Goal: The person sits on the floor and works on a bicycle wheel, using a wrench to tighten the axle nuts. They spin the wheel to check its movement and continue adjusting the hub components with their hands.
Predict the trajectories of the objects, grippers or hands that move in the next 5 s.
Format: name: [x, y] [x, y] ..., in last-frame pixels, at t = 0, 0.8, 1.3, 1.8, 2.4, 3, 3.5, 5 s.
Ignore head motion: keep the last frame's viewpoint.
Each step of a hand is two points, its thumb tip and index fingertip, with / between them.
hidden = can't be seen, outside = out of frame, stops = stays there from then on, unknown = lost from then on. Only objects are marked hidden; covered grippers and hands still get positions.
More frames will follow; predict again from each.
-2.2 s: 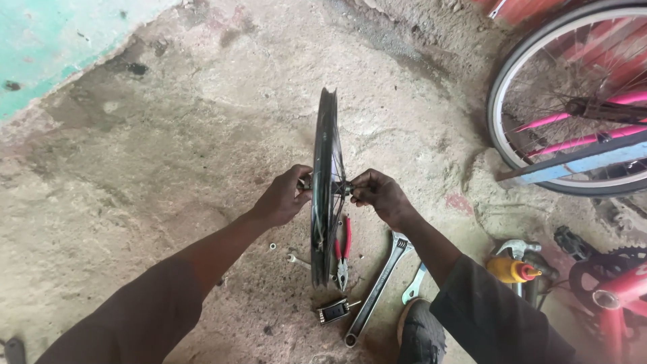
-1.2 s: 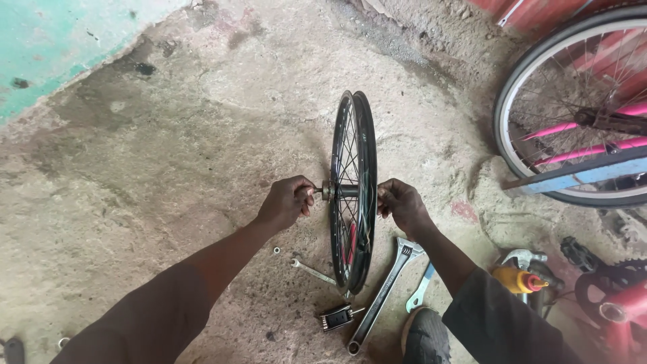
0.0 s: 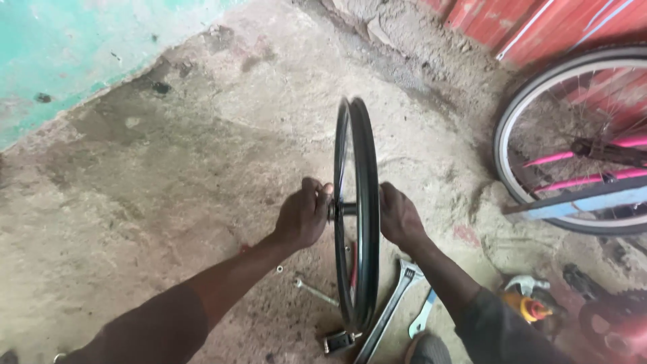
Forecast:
black bicycle wheel without tire: [356, 209] [357, 205] [356, 205] [357, 205] [358, 200] [331, 196] [360, 200] [366, 200]
left hand: [331, 184]/[320, 189] [333, 186]/[323, 193] [334, 188]/[324, 193] [340, 197]/[327, 192] [350, 208]/[334, 187] [330, 202]/[321, 189] [334, 210]/[334, 193] [328, 197]/[333, 205]
right hand: [373, 185]/[376, 201] [373, 191]/[377, 201] [372, 186]/[372, 200] [372, 190]/[372, 199] [374, 194]/[370, 197] [369, 147]/[385, 109] [380, 196]/[374, 195] [388, 194]/[386, 206]

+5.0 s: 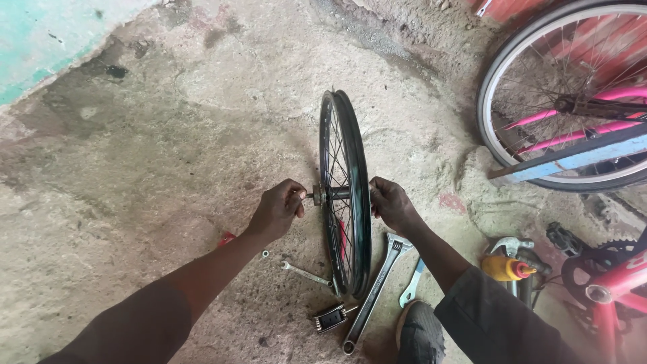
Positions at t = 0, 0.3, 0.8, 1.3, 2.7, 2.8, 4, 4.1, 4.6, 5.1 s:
black bicycle wheel without tire: [344, 193] [345, 190] [347, 190] [345, 190] [343, 190] [338, 190] [369, 193] [358, 193] [342, 196] [343, 201]
left hand: [302, 194]/[308, 202] [299, 194]/[307, 195] [300, 189]/[306, 210] [302, 196]/[303, 188] [340, 229]/[329, 214] [335, 226]/[332, 214] [332, 202]/[320, 171] [338, 207]/[322, 182] [331, 228]/[309, 180] [308, 187]/[306, 179]
right hand: [367, 185]/[365, 198] [368, 183]/[366, 201] [364, 191]/[363, 194] [371, 186]/[370, 190] [366, 185]/[359, 190] [361, 192]/[356, 192] [378, 195]/[375, 195] [366, 202]/[368, 198] [342, 215]/[352, 191] [360, 187]/[361, 191]

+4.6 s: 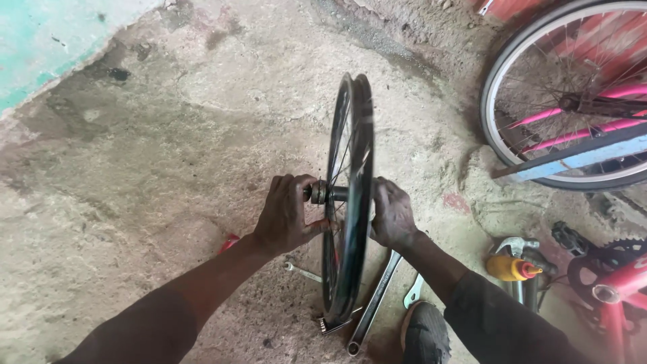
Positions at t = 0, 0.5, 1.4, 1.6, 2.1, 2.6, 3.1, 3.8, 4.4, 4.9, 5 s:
black bicycle wheel without tire: [349, 195] [349, 200] [348, 204] [348, 206] [345, 199] [343, 193] [334, 185] [356, 199] [349, 202] stops
left hand: [338, 227]/[316, 178] [315, 185]/[312, 178] [314, 193]/[314, 186] [315, 195]/[314, 187] [318, 199]/[312, 188] [333, 202]/[313, 180] [319, 183]/[315, 150] [334, 207]/[324, 188] [329, 211]/[324, 193] [336, 222]/[328, 189] [336, 221]/[326, 190]
right hand: [348, 214]/[358, 191] [366, 186]/[367, 190] [378, 175]/[364, 193] [373, 176]/[362, 196] [368, 177]/[362, 190] [359, 181]/[355, 189] [394, 153]/[394, 115] [357, 196]/[364, 195] [357, 191]/[359, 194] stops

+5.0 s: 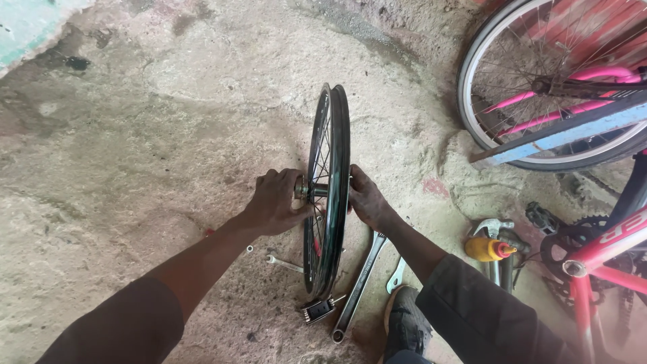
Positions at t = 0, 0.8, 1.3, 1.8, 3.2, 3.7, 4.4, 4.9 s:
black bicycle wheel without tire: [327, 191] [319, 203] [332, 174] [317, 192] [324, 210] [333, 214] [338, 210] [341, 204]
left hand: [313, 209]/[303, 178] [311, 223]/[296, 193] [319, 209]/[295, 145] [293, 175]/[279, 172] [287, 178]/[286, 169] [298, 212]/[299, 192] [304, 216]/[300, 184] [309, 210]/[305, 212]
right hand: [336, 179]/[335, 179] [322, 217]/[330, 190] [338, 193]/[347, 164] [336, 165]/[332, 186] [355, 161]/[315, 186] [366, 162]/[307, 189] [371, 166]/[313, 182] [371, 168]/[318, 180]

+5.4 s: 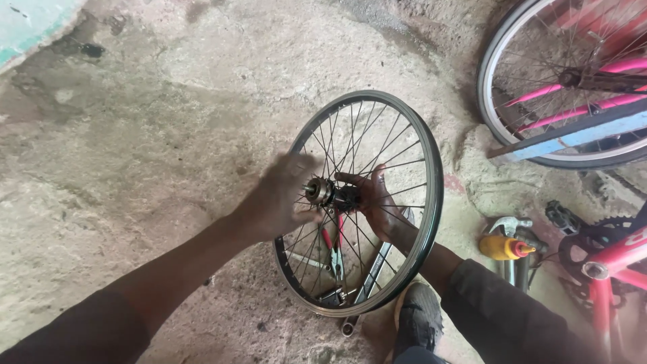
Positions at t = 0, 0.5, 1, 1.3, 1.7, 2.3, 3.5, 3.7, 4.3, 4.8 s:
black bicycle wheel without tire: [355, 200] [349, 204] [353, 204] [351, 202] [319, 192] [307, 161] [332, 184] [326, 182] [296, 182] [263, 202]
left hand: [319, 208]/[314, 154] [312, 213]/[314, 180] [316, 206]/[309, 188] [311, 210]/[309, 183] [308, 201]/[304, 195] [314, 168]/[298, 149] [307, 173]/[293, 162] [304, 178]/[292, 164] [285, 185]/[285, 175] [259, 195]/[270, 185]
right hand: [390, 166]/[336, 175] [382, 169]/[329, 178] [381, 169]/[333, 177] [377, 168]/[334, 174] [333, 175]/[333, 170] [339, 187]/[344, 137] [354, 170]/[349, 185] [351, 163]/[337, 180] [316, 190]/[322, 170] [309, 204]/[310, 204]

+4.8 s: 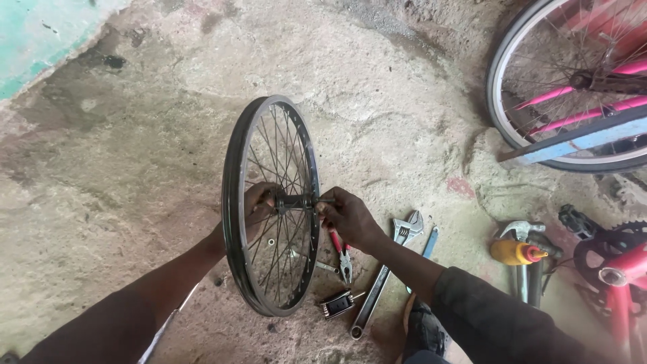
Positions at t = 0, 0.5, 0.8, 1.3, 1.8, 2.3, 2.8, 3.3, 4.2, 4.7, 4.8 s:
black bicycle wheel without tire: [273, 204] [291, 204] [297, 201] [316, 203] [324, 204] [333, 213] [324, 206] [322, 205] [311, 196] [280, 191] [296, 192]
left hand: [269, 197]/[280, 187] [288, 209]/[287, 198] [287, 213]/[284, 201] [302, 214]/[297, 189] [305, 214]/[301, 189] [312, 224]/[303, 204] [283, 212]/[285, 208] [283, 209]/[281, 202] [274, 181]/[279, 201] [291, 209]/[282, 202] [296, 219]/[286, 203]
right hand: [318, 206]/[319, 206] [333, 195]/[336, 217] [336, 202]/[337, 193] [350, 195]/[347, 200] [351, 197]/[349, 195] [353, 210]/[354, 204] [356, 194]/[356, 212] [356, 196]/[354, 207] [348, 206]/[348, 206] [330, 197]/[335, 205] [334, 192]/[337, 197]

